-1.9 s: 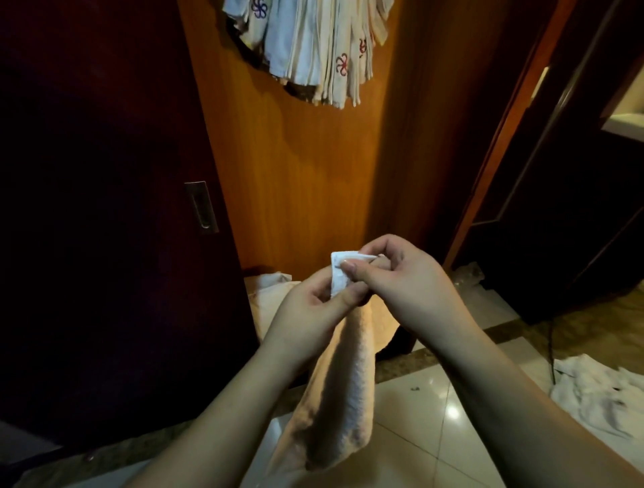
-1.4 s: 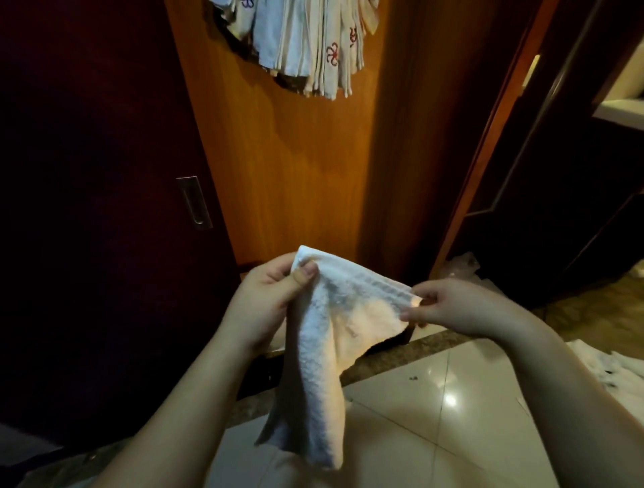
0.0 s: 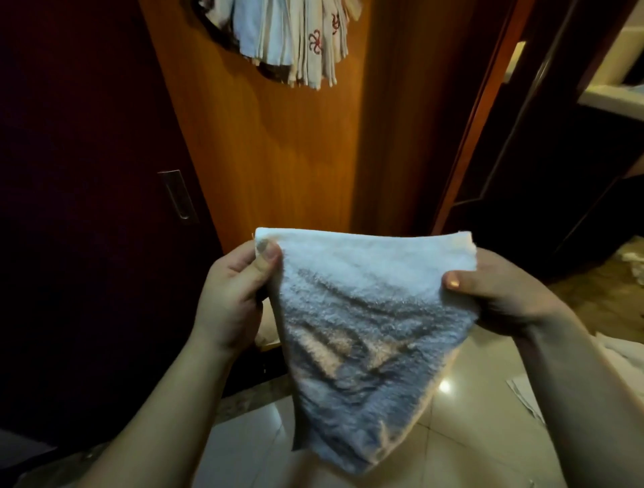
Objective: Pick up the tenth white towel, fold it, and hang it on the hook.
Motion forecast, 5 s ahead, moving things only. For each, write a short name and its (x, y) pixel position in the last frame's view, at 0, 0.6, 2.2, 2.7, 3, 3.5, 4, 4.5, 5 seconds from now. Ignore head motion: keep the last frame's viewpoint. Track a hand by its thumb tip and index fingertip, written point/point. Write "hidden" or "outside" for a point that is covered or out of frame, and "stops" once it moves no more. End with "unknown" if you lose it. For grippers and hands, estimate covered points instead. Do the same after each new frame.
white towel with purple flower: (362, 337) (342, 330) hidden hidden hidden (389, 348) (379, 354) (353, 349) (365, 312)
right hand: (445, 285)/(394, 253) (395, 233)/(382, 240) unknown

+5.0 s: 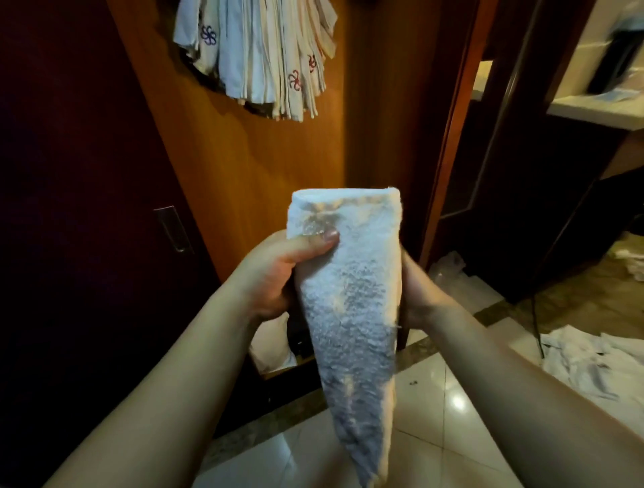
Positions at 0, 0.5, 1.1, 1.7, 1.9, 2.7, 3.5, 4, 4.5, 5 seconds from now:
white towel with purple flower: (352, 327) (330, 307) (325, 296) (340, 297) (349, 304) (364, 294) (380, 235) (361, 170) (387, 201) (380, 204)
left hand: (332, 242)/(351, 236) (313, 189)/(323, 189) (301, 164)/(301, 168) (296, 158)/(295, 161) (299, 164)/(291, 165) (306, 137)/(298, 138) (323, 257)/(329, 261) (350, 246)/(326, 214) (243, 281)/(246, 270) (265, 274)/(264, 251)
right hand: (385, 225)/(340, 248) (374, 251)/(343, 262) (348, 286)/(349, 278) (355, 283)/(350, 269) (370, 320)/(342, 310) (393, 342)/(359, 331) (387, 212)/(378, 217) (374, 139)/(367, 154) (432, 155)/(425, 168) (450, 161)/(430, 170)

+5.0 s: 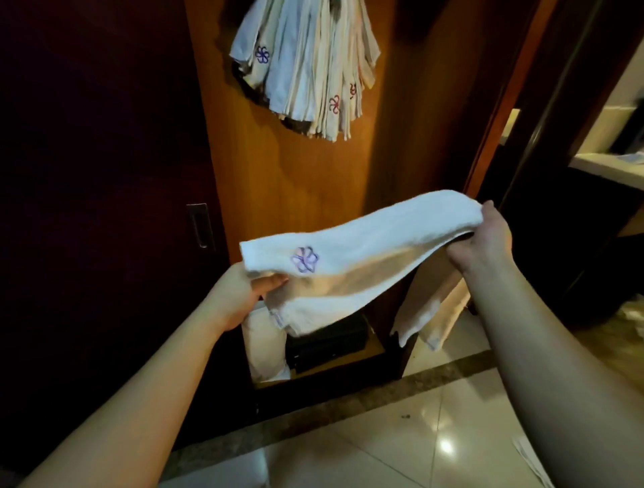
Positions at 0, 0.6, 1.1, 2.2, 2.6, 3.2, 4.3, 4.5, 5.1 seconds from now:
white towel with purple flower: (408, 229) (394, 253) (397, 259) (420, 190) (416, 143) (458, 95) (363, 1) outside outside
left hand: (291, 280)/(293, 259) (264, 280)/(270, 281) (292, 313)/(281, 294) (310, 323)/(313, 321) (388, 217)/(414, 227) (415, 116)/(435, 113) outside outside outside
right hand: (478, 198)/(457, 204) (463, 241)/(446, 239) (453, 253)/(447, 247) (462, 171)/(435, 180) (446, 121)/(409, 136) (494, 66)/(461, 89) (416, 1)/(399, 37) outside/(386, 12) outside

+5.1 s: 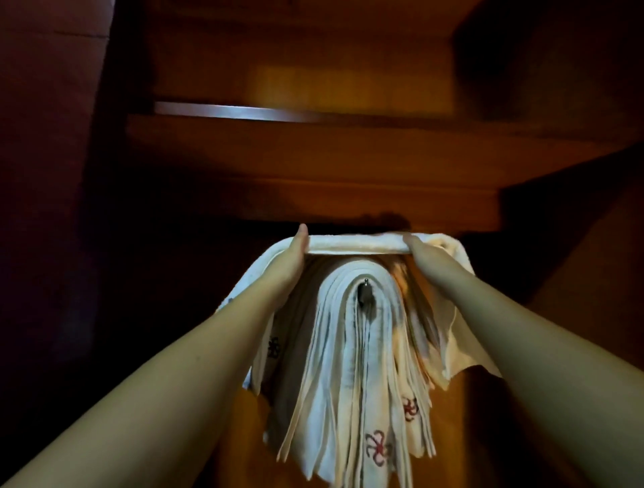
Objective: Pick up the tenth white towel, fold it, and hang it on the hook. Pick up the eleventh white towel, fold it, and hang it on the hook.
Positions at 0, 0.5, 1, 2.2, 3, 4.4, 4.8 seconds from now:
white towel with purple flower: (357, 244) (355, 254) (355, 253) (354, 255) (440, 403) stops
left hand: (311, 221)/(328, 257) (318, 268)/(325, 282) (312, 256)/(332, 272) (296, 413)/(308, 420) unknown
right hand: (406, 231)/(405, 249) (400, 279)/(391, 301) (426, 279)/(415, 288) (405, 399)/(405, 417) unknown

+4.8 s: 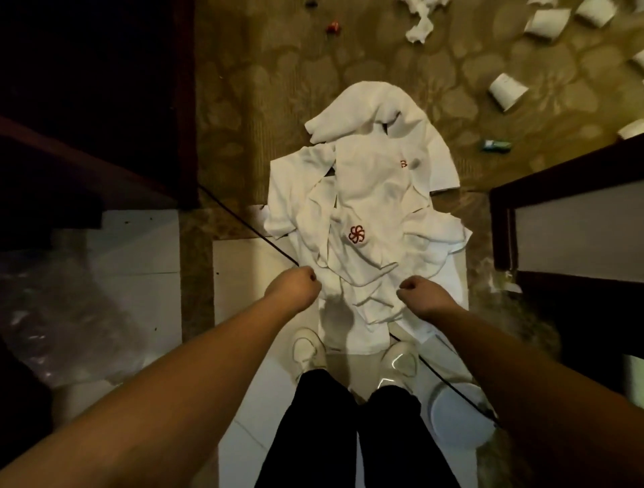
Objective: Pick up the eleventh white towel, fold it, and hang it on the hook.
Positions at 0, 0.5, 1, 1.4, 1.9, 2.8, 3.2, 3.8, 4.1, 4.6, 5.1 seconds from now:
white towel with red flower: (368, 206) (369, 208) (377, 226) (453, 294) hidden hidden hidden hidden hidden hidden hidden
left hand: (315, 280)/(313, 286) (366, 243)/(360, 246) (356, 284)/(342, 266) (449, 281)/(451, 215) unknown
right hand: (399, 293)/(402, 290) (362, 258)/(368, 253) (371, 297)/(367, 289) (489, 243)/(452, 227) unknown

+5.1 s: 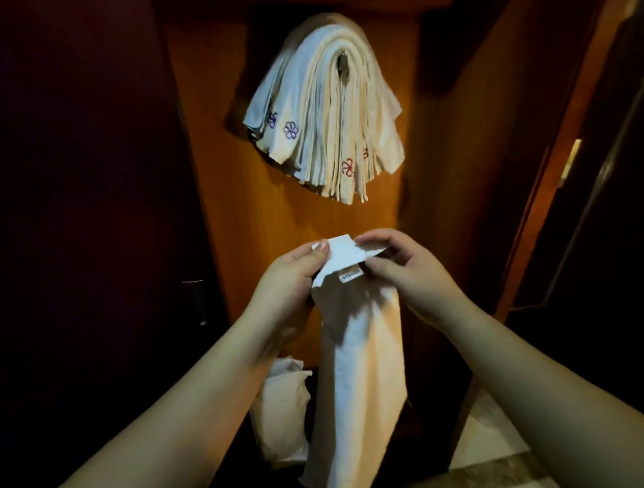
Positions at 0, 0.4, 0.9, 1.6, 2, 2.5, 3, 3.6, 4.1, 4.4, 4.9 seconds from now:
white towel with red flower: (360, 367) (397, 354) (376, 359) (347, 379) (337, 384) (334, 389) (373, 398) (377, 432) (390, 417) (383, 427) (368, 448)
left hand: (325, 243)/(341, 247) (346, 230)/(363, 237) (346, 223)/(365, 229) (322, 247)/(342, 246) (299, 264)/(315, 269) (268, 288)/(284, 295) (300, 296)/(312, 299) (302, 317)/(321, 319) (299, 323)/(319, 320) (297, 324)/(315, 323) (290, 350)/(308, 344)
right hand: (361, 256)/(352, 241) (363, 244)/(371, 249) (358, 236)/(373, 245) (330, 255)/(346, 259) (388, 301)/(402, 295) (401, 298)/(413, 296) (435, 273)/(447, 252) (436, 308)/(429, 304) (460, 305)/(448, 319) (445, 350)/(407, 332) (411, 344)/(397, 352)

